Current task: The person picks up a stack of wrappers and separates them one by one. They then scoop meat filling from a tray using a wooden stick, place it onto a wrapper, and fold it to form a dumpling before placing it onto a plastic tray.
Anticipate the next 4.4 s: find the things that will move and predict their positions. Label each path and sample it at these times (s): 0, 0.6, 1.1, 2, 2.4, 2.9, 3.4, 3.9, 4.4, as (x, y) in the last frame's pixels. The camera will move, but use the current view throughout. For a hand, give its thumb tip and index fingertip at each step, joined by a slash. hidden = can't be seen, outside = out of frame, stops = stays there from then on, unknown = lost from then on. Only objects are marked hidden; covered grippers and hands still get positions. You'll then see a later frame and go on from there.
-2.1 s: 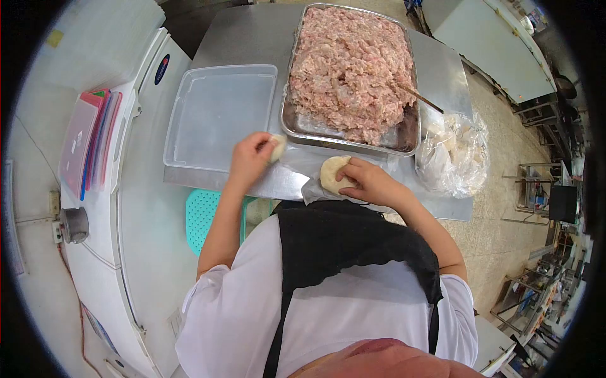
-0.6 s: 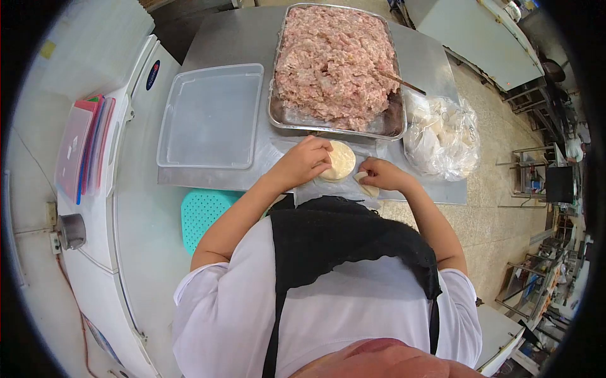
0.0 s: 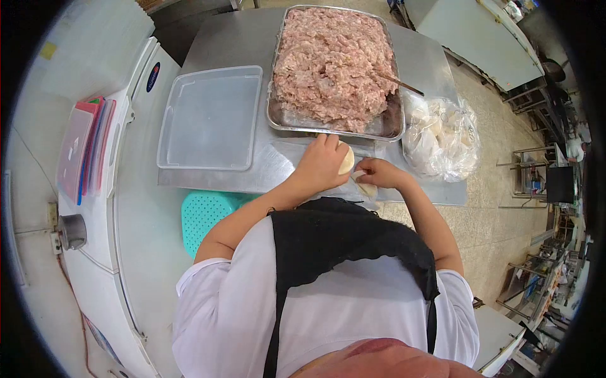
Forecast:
stack of round dumpling wrappers: (338, 159) (312, 162) (276, 146) (330, 123) (326, 145) (322, 162) (312, 159) (335, 164) (332, 161)
round dumpling wrapper: (365, 184) (366, 164) (325, 166) hidden hidden hidden hidden hidden hidden
left hand: (345, 169)/(342, 150) (296, 166)/(286, 157) (264, 142)/(267, 132) (304, 75)/(357, 85) (299, 89)/(352, 97) (318, 169)/(310, 141) (291, 164)/(287, 146) (336, 178)/(338, 156) (324, 161)/(319, 145)
right hand: (359, 180)/(357, 172) (363, 165)/(362, 160) (329, 154)/(329, 135) (336, 125)/(330, 107) (331, 136)/(319, 121) (349, 154)/(346, 143) (361, 169)/(358, 157) stops

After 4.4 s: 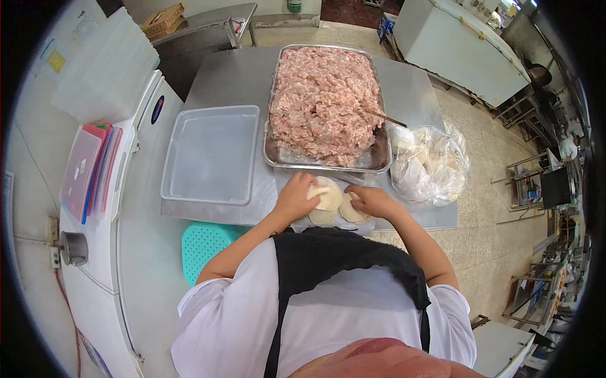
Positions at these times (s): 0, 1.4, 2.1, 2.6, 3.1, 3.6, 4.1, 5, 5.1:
left hand: (317, 195)/(312, 180) (315, 205)/(316, 175) (312, 221)/(316, 214) (307, 222)/(310, 217) (306, 220)/(303, 215) (308, 183)/(307, 183) (330, 196)/(325, 184) (327, 196)/(333, 177) (318, 188)/(323, 173)
right hand: (354, 201)/(349, 187) (338, 198)/(340, 182) (341, 188)/(342, 181) (343, 190)/(341, 181) (332, 205)/(332, 189) (342, 223)/(347, 221) (335, 199)/(337, 185) (356, 191)/(362, 189) (345, 188)/(350, 183)

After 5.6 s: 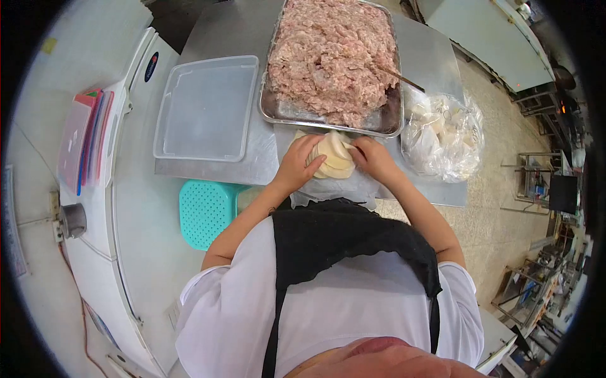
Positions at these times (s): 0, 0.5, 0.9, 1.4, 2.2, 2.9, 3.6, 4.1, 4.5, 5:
stack of round dumpling wrappers: (332, 156) (341, 156) (341, 155) (312, 154) (331, 158) (335, 155) (329, 163) stops
left hand: (323, 154)/(324, 136) (342, 160)/(339, 138) (340, 152)/(330, 130) (350, 149)/(347, 146) (313, 148)/(305, 145) (331, 133)/(332, 128) (324, 131)/(317, 120) (325, 134)/(327, 133) (323, 136)/(326, 136) (328, 144)/(328, 142)
right hand: (349, 151)/(353, 146) (364, 150)/(372, 148) (366, 146)/(367, 149) (383, 137)/(385, 136) (371, 131)/(372, 136) (353, 131)/(348, 139) (336, 138)/(345, 136) (336, 130)/(335, 134) (335, 143)/(336, 139) (338, 147)/(339, 145)

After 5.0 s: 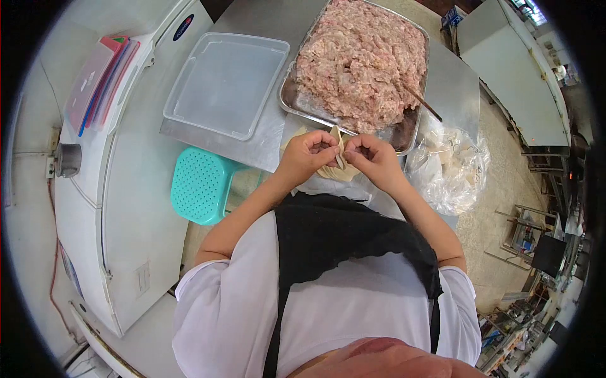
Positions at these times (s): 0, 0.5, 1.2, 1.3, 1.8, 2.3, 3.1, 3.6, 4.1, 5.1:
stack of round dumpling wrappers: (334, 170) (334, 170) (334, 159) (338, 159) (333, 155) (333, 155) (328, 154) (330, 155) (351, 166) (350, 167)
wooden stick: (423, 102) (423, 102) (423, 102) (423, 102) (423, 102) (417, 93) (384, 122) (373, 134) (382, 138) (387, 145)
left hand: (338, 146)/(337, 145) (293, 126)/(298, 123) (325, 144)/(322, 137) (329, 152)/(327, 141) (298, 131)/(296, 116) (253, 136)/(252, 120) (359, 159)/(362, 150) (365, 162)/(364, 158) (334, 143)/(330, 142) (348, 156)/(343, 149)
right hand: (346, 152)/(347, 150) (351, 153)/(354, 152) (354, 161)/(355, 151) (360, 164)/(361, 156) (390, 119)/(392, 106) (432, 104)/(426, 96) (410, 128)/(413, 130) (388, 135)/(393, 134) (398, 134)/(405, 139) (402, 145)/(409, 149)

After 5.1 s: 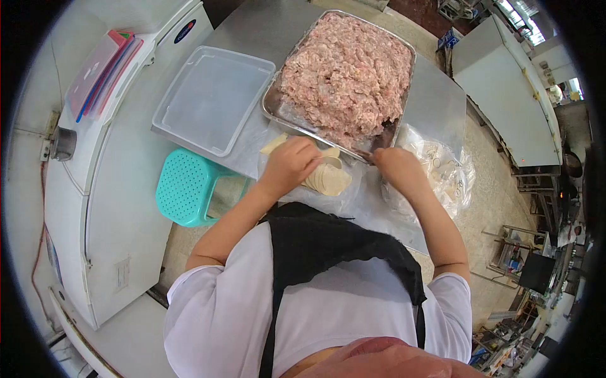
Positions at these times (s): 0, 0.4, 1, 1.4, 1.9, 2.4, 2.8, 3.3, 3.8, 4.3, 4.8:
stack of round dumpling wrappers: (322, 173) (316, 167) (320, 168) (311, 164) stops
wooden stick: (363, 154) (367, 153) (370, 151) (368, 148) (365, 152) (367, 138) (357, 135) (351, 148) (356, 148) (360, 108) (369, 106)
round dumpling wrapper: hidden hidden hidden hidden (297, 144) (293, 126) (291, 129) (289, 133) (288, 128) (339, 92) (330, 81)
left hand: (321, 161)/(316, 154) (312, 171)/(312, 159) (311, 171)/(311, 164) (309, 170)/(307, 166) (290, 124)/(299, 127) (293, 117)/(300, 107) (282, 110)/(297, 108) (281, 117)/(295, 114) (278, 112)/(289, 108) (315, 65)/(345, 66) (304, 48)/(336, 51)
right hand: (377, 155)/(384, 159) (383, 156)/(387, 158) (389, 154)/(390, 157) (379, 153)/(386, 156) (383, 155)/(386, 159) (378, 142)/(383, 148) (370, 141)/(374, 142) (359, 149)/(366, 155) (366, 150)/(373, 156) (368, 124)/(367, 118) (388, 130)/(391, 117)

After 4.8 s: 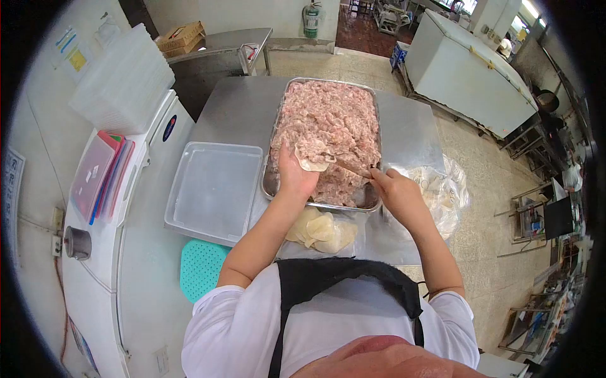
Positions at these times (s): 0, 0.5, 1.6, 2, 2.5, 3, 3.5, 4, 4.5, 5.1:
wooden stick: (351, 167) (338, 171) (356, 177) (376, 187) (361, 196) (353, 180) (349, 192) (357, 188) (361, 185) (363, 196)
round dumpling wrapper: (313, 156) (309, 161) (320, 178) (310, 178) (289, 178) (310, 175) (319, 188) (313, 180) (333, 184) (322, 177)
left hand: (284, 134)/(310, 126) (269, 138)/(302, 134) (337, 191)/(331, 179) (330, 191)/(325, 169) (310, 183)/(301, 178) (323, 187)/(313, 161) (331, 200)/(324, 177) (331, 188)/(324, 181) (346, 196)/(339, 181) (341, 181)/(335, 173)
right hand: (372, 181)/(371, 169) (371, 184)/(363, 167) (385, 189)/(381, 177) (390, 185)/(394, 186) (373, 198)/(383, 198) (373, 185)/(367, 193) (370, 199)/(366, 193) (377, 187)/(378, 183) (383, 191)/(379, 183) (376, 191)/(384, 191)

